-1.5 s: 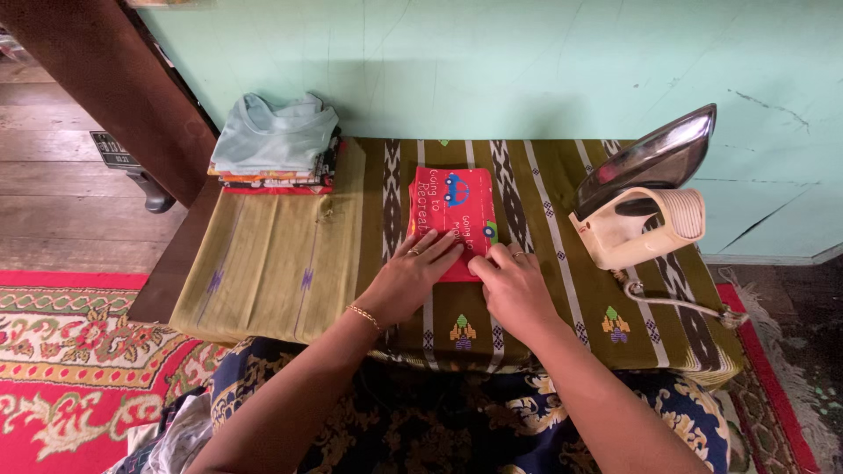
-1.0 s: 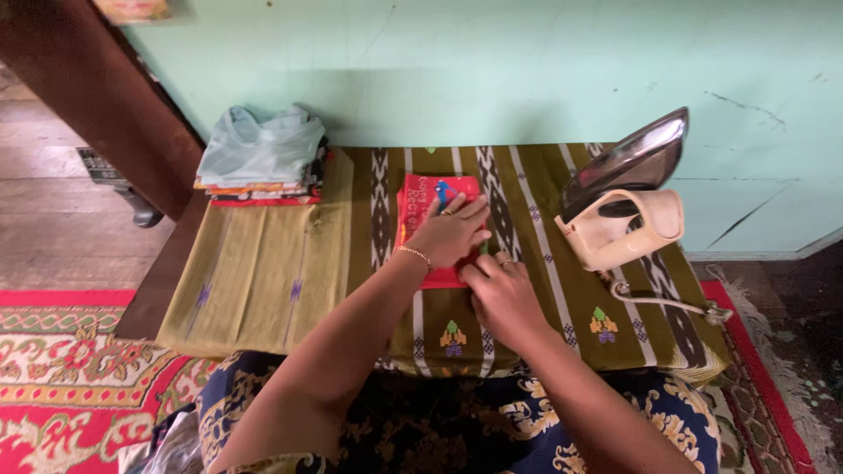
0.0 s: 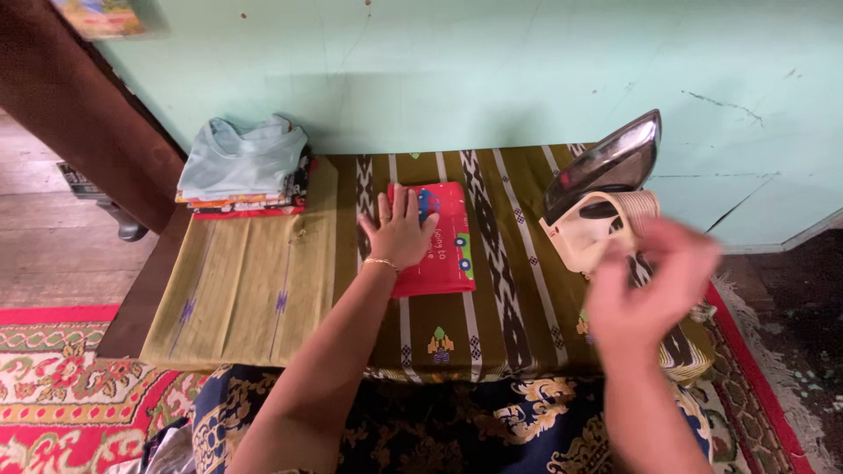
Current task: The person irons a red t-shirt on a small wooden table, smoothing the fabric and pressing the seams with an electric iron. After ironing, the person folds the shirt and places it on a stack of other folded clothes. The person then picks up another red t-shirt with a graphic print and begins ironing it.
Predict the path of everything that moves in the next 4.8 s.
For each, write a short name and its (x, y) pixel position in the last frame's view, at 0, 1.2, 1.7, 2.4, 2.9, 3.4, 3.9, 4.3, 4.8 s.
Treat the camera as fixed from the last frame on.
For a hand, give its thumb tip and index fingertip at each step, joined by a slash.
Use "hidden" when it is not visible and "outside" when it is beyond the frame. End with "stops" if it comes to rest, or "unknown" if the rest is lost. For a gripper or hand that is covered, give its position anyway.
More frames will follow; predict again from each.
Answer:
cream electric iron: (606, 195) (463, 244) (442, 252) (440, 259) (448, 251) (459, 238) (501, 235) (438, 260) (438, 256)
left hand: (435, 215)/(410, 189) (386, 273)/(382, 250) (388, 286)/(382, 255) (391, 286)/(380, 252) (394, 288)/(385, 256) (393, 289)/(387, 257) (389, 287)/(385, 259) (418, 336)/(404, 301) (418, 334)/(408, 307)
right hand: (615, 244)/(636, 229) (422, 161)/(445, 151) (399, 183)/(422, 169) (400, 193)/(421, 181) (417, 186)/(433, 165) (441, 179)/(451, 155) (453, 182)/(473, 153) (400, 270)/(406, 227) (406, 272)/(415, 229)

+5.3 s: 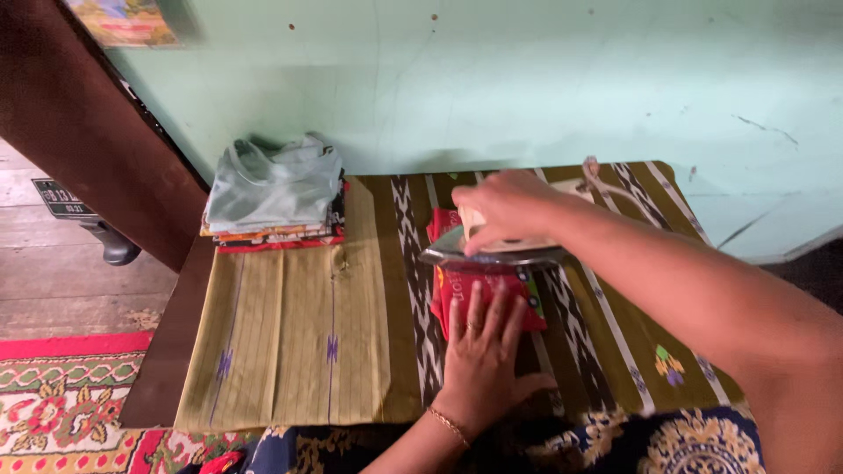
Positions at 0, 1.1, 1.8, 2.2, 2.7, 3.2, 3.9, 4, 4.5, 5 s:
folded red t-shirt with car print: (482, 283) (482, 283) (482, 283) (482, 283) (495, 299) (397, 315) (355, 304) (362, 308) (374, 321) (374, 321)
cream electric iron: (503, 240) (640, 137) (642, 159) (628, 167) stops
left hand: (553, 384)/(517, 298) (537, 362)/(509, 297) (531, 361)/(504, 300) (508, 309)/(484, 273) (483, 281)/(453, 245) (338, 264)/(408, 240) (243, 302)/(297, 277) (276, 310)/(300, 285) (219, 284)/(234, 278) (191, 226)/(219, 222)
right hand: (469, 257)/(468, 218) (651, 102)/(687, 104) (677, 157)/(703, 160) (575, 252)/(571, 250) (503, 261)/(498, 249) (416, 304)/(405, 273) (416, 296)/(414, 258) (417, 295)/(414, 256) (394, 223)/(403, 225) (314, 167)/(329, 192)

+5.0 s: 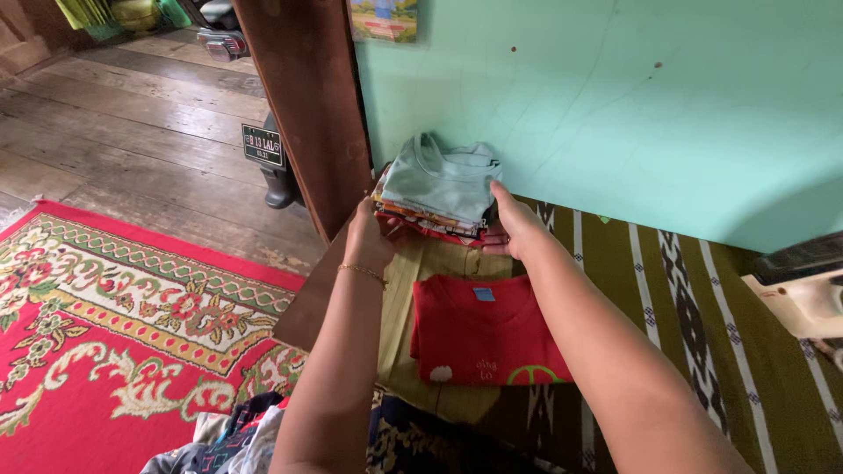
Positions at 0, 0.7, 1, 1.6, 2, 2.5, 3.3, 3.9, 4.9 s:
folded red t-shirt with car print: (485, 332) (485, 332) (485, 332) (485, 332) (485, 332) (494, 357) (426, 233) (427, 223) hidden
stack of folded clothes with light blue top: (439, 187) (455, 185) (487, 224) (514, 314) (507, 309) (503, 306) (437, 180) (435, 175) (442, 234)
left hand: (369, 197)/(388, 201) (386, 186)/(400, 193) (400, 241)/(415, 228) (436, 345)/(447, 325) (417, 283)/(425, 303) (437, 262)/(457, 294) (396, 139)/(382, 156) (383, 157)/(381, 182) (317, 415)/(309, 381)
right hand: (493, 181)/(488, 207) (496, 185)/(491, 197) (537, 223)/(531, 232) (559, 306)/(562, 320) (578, 285)/(561, 314) (552, 285)/(533, 297) (488, 169)/(485, 187) (496, 188)/(488, 202) (326, 356)/(328, 352)

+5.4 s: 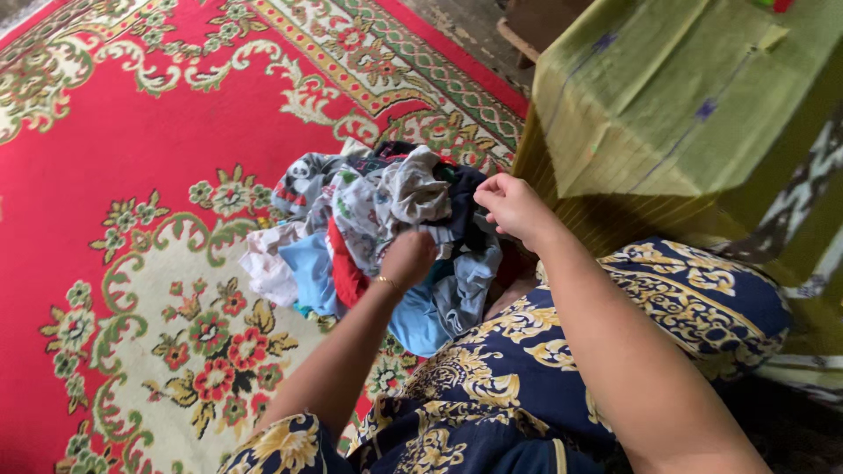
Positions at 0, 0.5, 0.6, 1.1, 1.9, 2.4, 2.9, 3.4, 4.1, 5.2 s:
red t-shirt with white monster graphic: (345, 267) (349, 245) (357, 255) (391, 238) (382, 243) (418, 242) (492, 136) (758, 112) outside outside
left hand: (437, 250)/(430, 251) (372, 272)/(336, 257) (370, 279)/(356, 271) (427, 211)/(424, 202) (417, 222)/(417, 216) (402, 183)/(394, 162) (478, 223)/(439, 168) (578, 215)/(590, 213) outside (756, 161)/(772, 145)
right hand: (476, 194)/(478, 195) (454, 215)/(459, 212) (455, 216)/(459, 212) (455, 232)/(445, 191) (451, 241)/(441, 208) (417, 188)/(403, 180) (546, 47)/(526, 30) outside outside outside

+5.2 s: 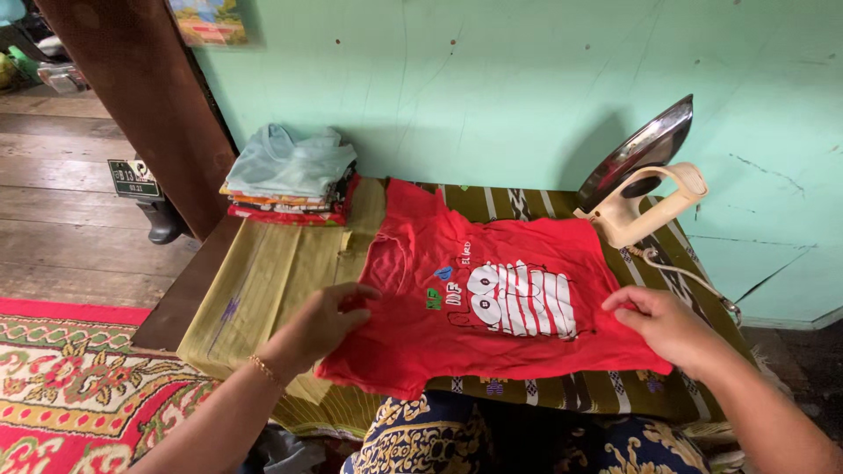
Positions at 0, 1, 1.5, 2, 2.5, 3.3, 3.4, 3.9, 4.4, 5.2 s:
cream electric iron: (640, 179) (640, 179) (640, 179) (640, 179) (640, 179) (618, 165) (609, 157) (462, 169) (408, 214) (449, 219)
red t-shirt with white monster graphic: (490, 296) (492, 315) stops
left hand: (368, 316)/(376, 297) (408, 265)/(401, 234) (428, 264)/(411, 230) (423, 259)/(401, 222) (444, 293)/(423, 253) (492, 354)/(476, 300) (492, 359)/(480, 304) (493, 378)/(479, 316) (487, 412)/(490, 352) (484, 387)/(473, 337)
right hand: (613, 314)/(605, 313) (523, 263)/(535, 235) (508, 287)/(523, 248) (547, 282)/(570, 246) (558, 287)/(582, 251) (652, 198)/(679, 186) (659, 191)/(687, 177) (601, 168)/(619, 137) (452, 267)/(460, 229) (443, 264)/(448, 224)

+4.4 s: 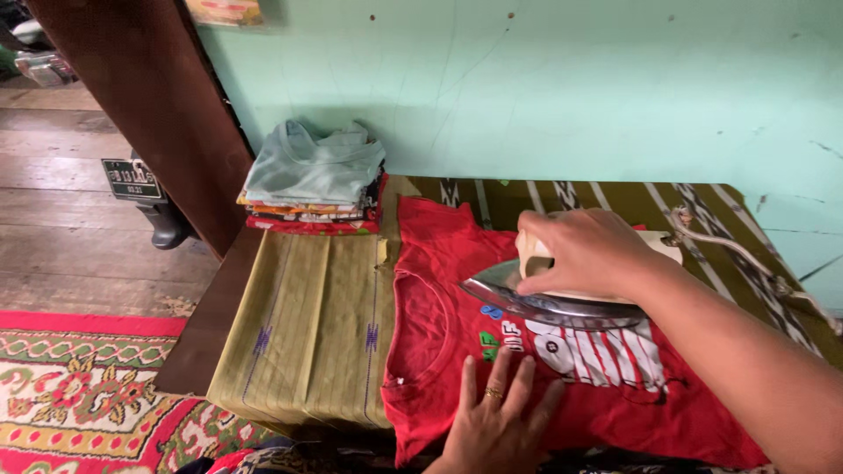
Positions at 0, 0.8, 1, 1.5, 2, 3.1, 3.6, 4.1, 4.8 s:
cream electric iron: (569, 282) (544, 266) (548, 273) (513, 252) (519, 251) (667, 264) (643, 347) (639, 292) (669, 320)
left hand: (554, 449)/(558, 383) (559, 430)/(540, 368) (537, 393)/(518, 340) (533, 398)/(521, 344) (511, 350)/(492, 313) (465, 306)/(429, 260) (494, 332)/(457, 273) (524, 376)/(480, 295) (521, 377)/(475, 296)
right hand: (521, 291)/(527, 242) (504, 283)/(506, 234) (506, 291)/(509, 242) (464, 263)/(472, 212) (471, 259)/(484, 214) (608, 256)/(637, 211) (586, 356)/(592, 293) (575, 291)/(594, 247) (605, 301)/(633, 254)

